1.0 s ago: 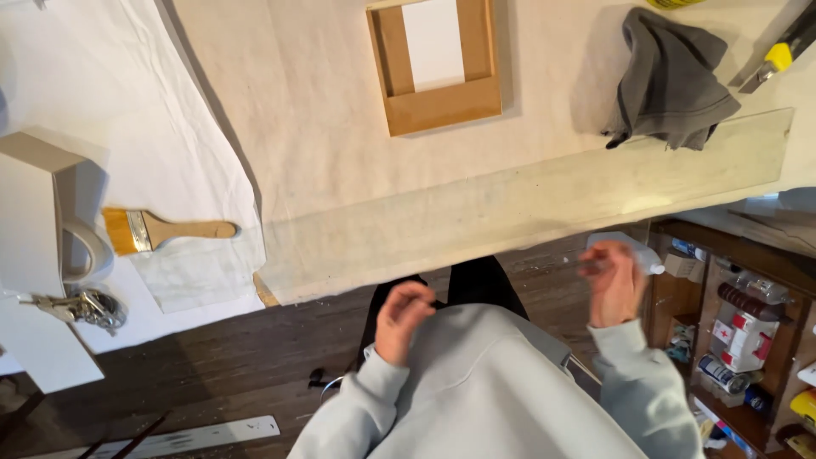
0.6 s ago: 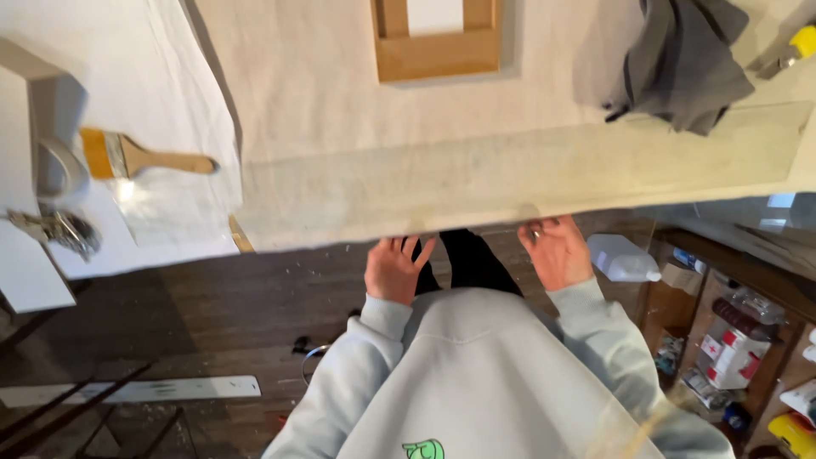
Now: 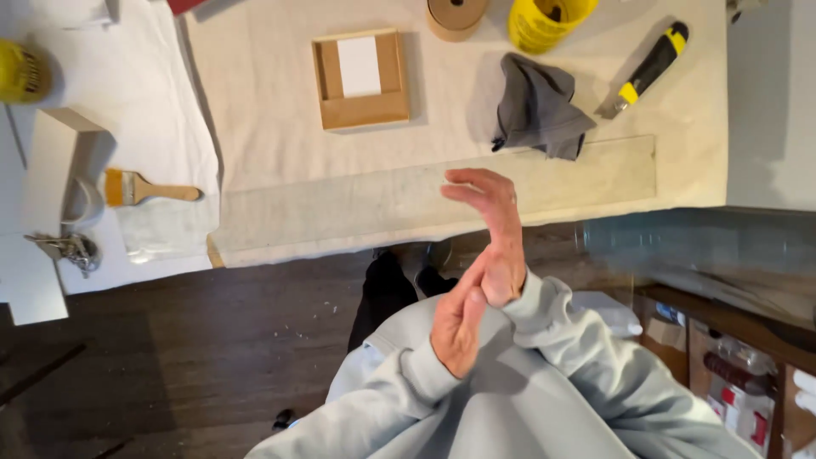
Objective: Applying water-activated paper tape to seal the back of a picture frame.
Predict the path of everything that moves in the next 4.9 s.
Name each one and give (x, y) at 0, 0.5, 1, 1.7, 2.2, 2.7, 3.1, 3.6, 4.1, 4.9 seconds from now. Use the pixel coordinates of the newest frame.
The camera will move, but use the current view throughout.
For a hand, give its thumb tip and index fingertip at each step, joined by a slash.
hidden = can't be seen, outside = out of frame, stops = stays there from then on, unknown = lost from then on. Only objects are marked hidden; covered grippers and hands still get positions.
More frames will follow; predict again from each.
yellow and black utility knife: (649, 69) (649, 69) (532, 89) (298, 130) (298, 133) (295, 133) (297, 133) (296, 132) (312, 145) (313, 164)
left hand: (477, 299)/(487, 257) (426, 193)/(402, 150) (327, 140)/(319, 114) (298, 109)/(301, 99) (296, 110)/(297, 96) (295, 109)/(295, 95) (290, 107)/(295, 95) (285, 102)/(292, 93) (301, 116)/(296, 94) (301, 116)/(296, 94)
right hand: (486, 255)/(439, 194) (679, 92)/(671, 108) unknown

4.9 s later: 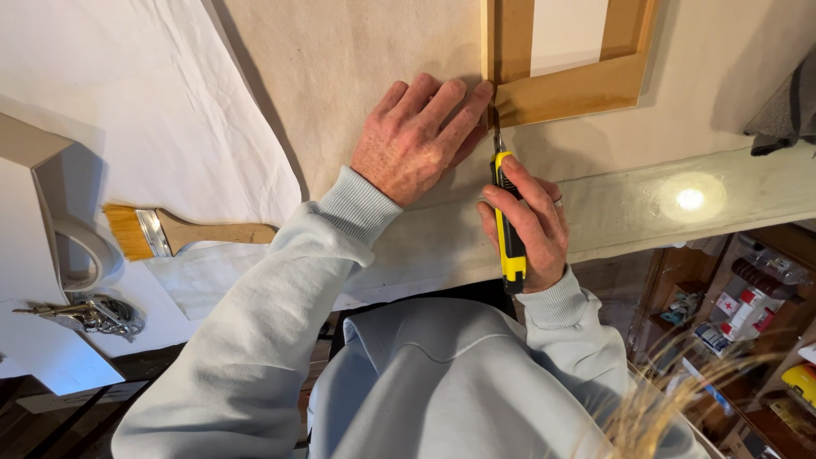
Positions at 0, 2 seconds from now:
yellow and black utility knife: (507, 210) (666, 185)
right hand: (481, 202)/(485, 194) (655, 184)/(638, 165)

